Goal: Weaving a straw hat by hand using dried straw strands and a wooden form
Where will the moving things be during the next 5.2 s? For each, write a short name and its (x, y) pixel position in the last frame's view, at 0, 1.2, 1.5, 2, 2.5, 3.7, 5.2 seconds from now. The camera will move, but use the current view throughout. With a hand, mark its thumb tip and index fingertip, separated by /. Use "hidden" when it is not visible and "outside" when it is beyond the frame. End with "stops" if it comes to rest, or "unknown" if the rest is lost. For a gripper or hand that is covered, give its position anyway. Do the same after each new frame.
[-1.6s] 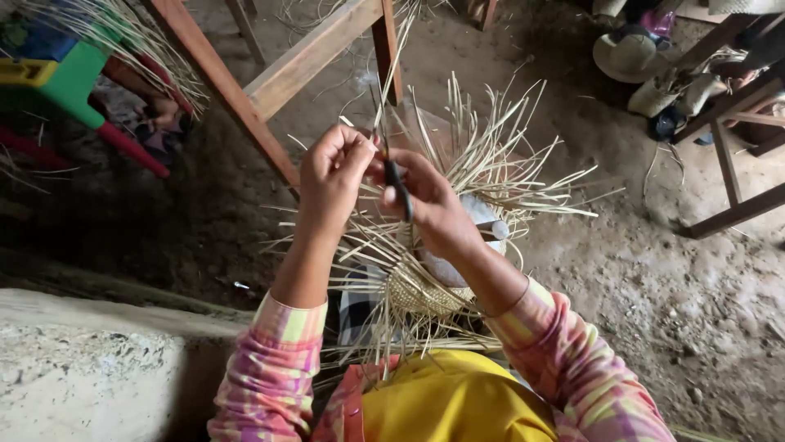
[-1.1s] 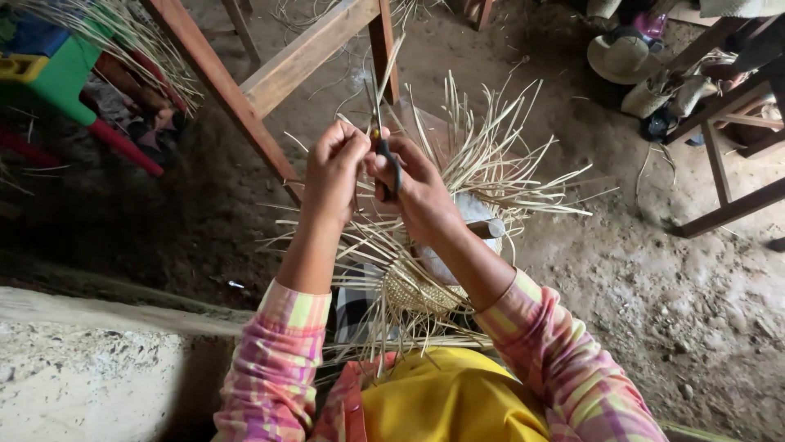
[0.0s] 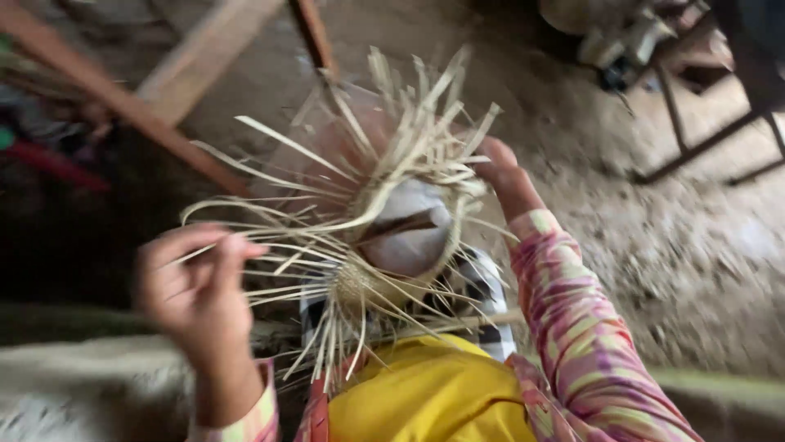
partly woven straw hat: (374, 276) (358, 301) (364, 298) (361, 290) (363, 288) (363, 292) (366, 280)
left hand: (232, 235)/(212, 242) (245, 357)/(244, 347) (285, 336)/(289, 329) (334, 311)/(324, 302) (319, 304)/(307, 268) (334, 288)/(323, 276) (333, 295)/(333, 294)
right hand: (460, 166)/(450, 133) (305, 301)/(309, 298) (310, 283)/(315, 281) (343, 271)/(346, 267) (340, 263)/(346, 263) (326, 276)/(333, 282) (350, 264)/(352, 259)

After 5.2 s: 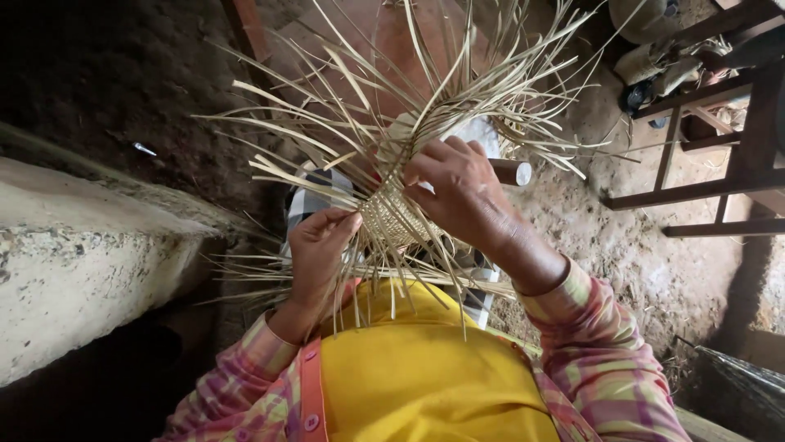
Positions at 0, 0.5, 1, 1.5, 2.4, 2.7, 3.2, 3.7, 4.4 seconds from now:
right hand: (406, 189)/(414, 185) (407, 170)/(412, 162) (437, 159)/(440, 153) (403, 180)/(406, 174) (390, 190)/(401, 182) (395, 200)/(418, 194) (415, 214)/(396, 212) (391, 181)/(380, 183) (365, 212)/(376, 215)

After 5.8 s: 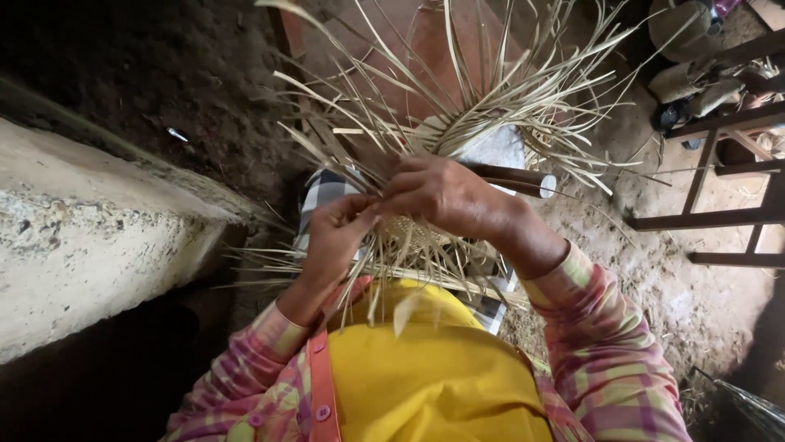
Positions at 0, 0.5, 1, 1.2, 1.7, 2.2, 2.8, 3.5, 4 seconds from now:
partly woven straw hat: (411, 231) (418, 235) (422, 237) (427, 234) (427, 231) (419, 225) (418, 221) stops
left hand: (381, 205)/(385, 205) (387, 214)/(381, 205) (379, 204)/(385, 213) (383, 216)/(388, 218) (382, 203)/(386, 204) (389, 196)/(395, 198) (390, 191)/(396, 193) (397, 190)/(399, 180) (386, 199)/(387, 189)
right hand: (382, 214)/(380, 224) (365, 198)/(384, 209) (380, 205)/(388, 213) (369, 197)/(372, 207) (377, 182)/(379, 195) (397, 195)/(390, 208) (403, 189)/(398, 206) (386, 191)/(405, 196) (396, 182)/(400, 172)

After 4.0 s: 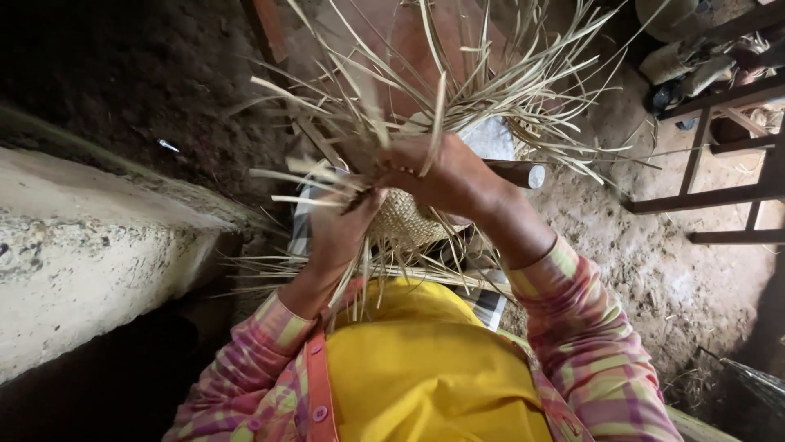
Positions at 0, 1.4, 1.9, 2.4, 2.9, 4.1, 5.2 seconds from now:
left hand: (374, 199)/(374, 189) (397, 184)/(399, 173) (400, 186)/(394, 187) (394, 181)/(390, 198) (402, 172)/(401, 176) (402, 180)/(394, 190) (403, 188)/(378, 147)
right hand: (380, 182)/(383, 172) (382, 173)/(390, 174) (404, 190)/(400, 188) (380, 164)/(384, 167) (408, 188)/(418, 190) (472, 234)/(478, 235) (463, 253)/(456, 267)

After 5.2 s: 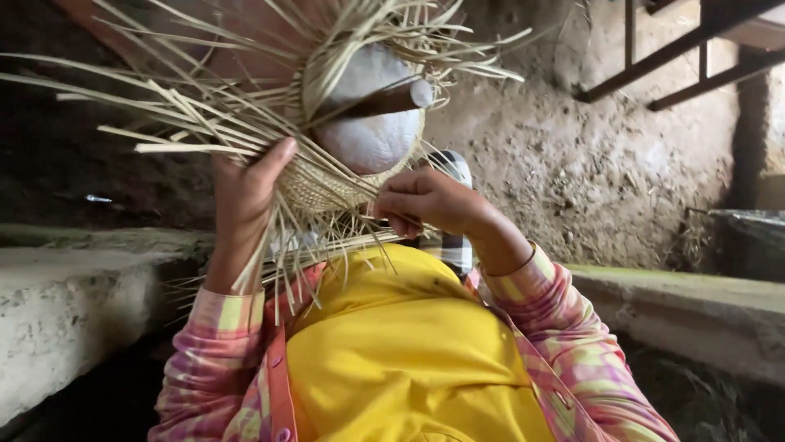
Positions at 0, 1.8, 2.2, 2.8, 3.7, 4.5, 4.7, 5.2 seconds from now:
black-handled scissors: hidden hidden hidden hidden (392, 38) outside outside hidden
single straw strand: hidden (464, 214) (407, 207) (363, 57) (341, 48) (341, 18) hidden hidden
left hand: (302, 154)/(259, 121) (454, 237)/(458, 215) (425, 187)/(426, 184) (363, 31)/(361, 18) outside outside (339, 154)/(343, 60) (216, 227)/(206, 219)
right hand: (378, 199)/(376, 216) (480, 232)/(498, 256) outside/(530, 6) (422, 30)/(430, 18) (388, 102)/(385, 17) outside outside (431, 33)/(420, 33)

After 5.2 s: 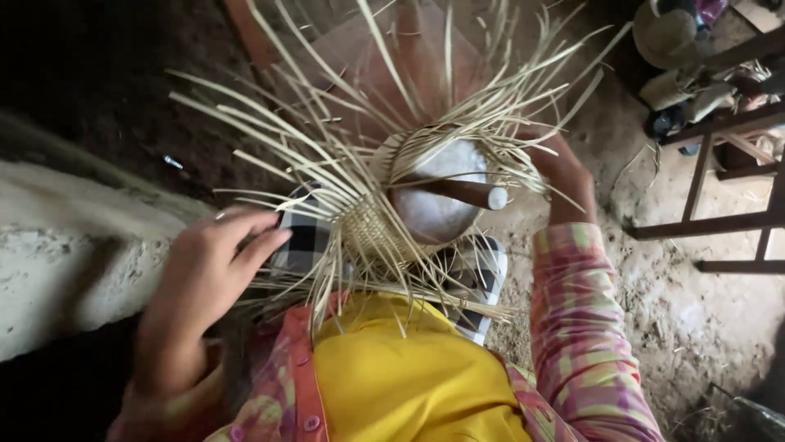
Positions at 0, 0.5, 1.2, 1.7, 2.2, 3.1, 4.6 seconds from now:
bundle of loose straw strands: (386, 287) (386, 287) (386, 287) (386, 287) (374, 289) (347, 314) (315, 271)
left hand: (284, 243)/(278, 233) (344, 224)/(351, 215) (247, 208)/(250, 195) (243, 274)/(250, 262) (259, 299)/(267, 293) (327, 392)/(322, 377) (297, 388)/(304, 368)
right hand: (516, 142)/(506, 138) (458, 217)/(441, 223) (421, 291)/(415, 283) (465, 330)/(463, 294) (447, 327)/(442, 312) (434, 351)/(435, 360) (396, 329)/(392, 320)

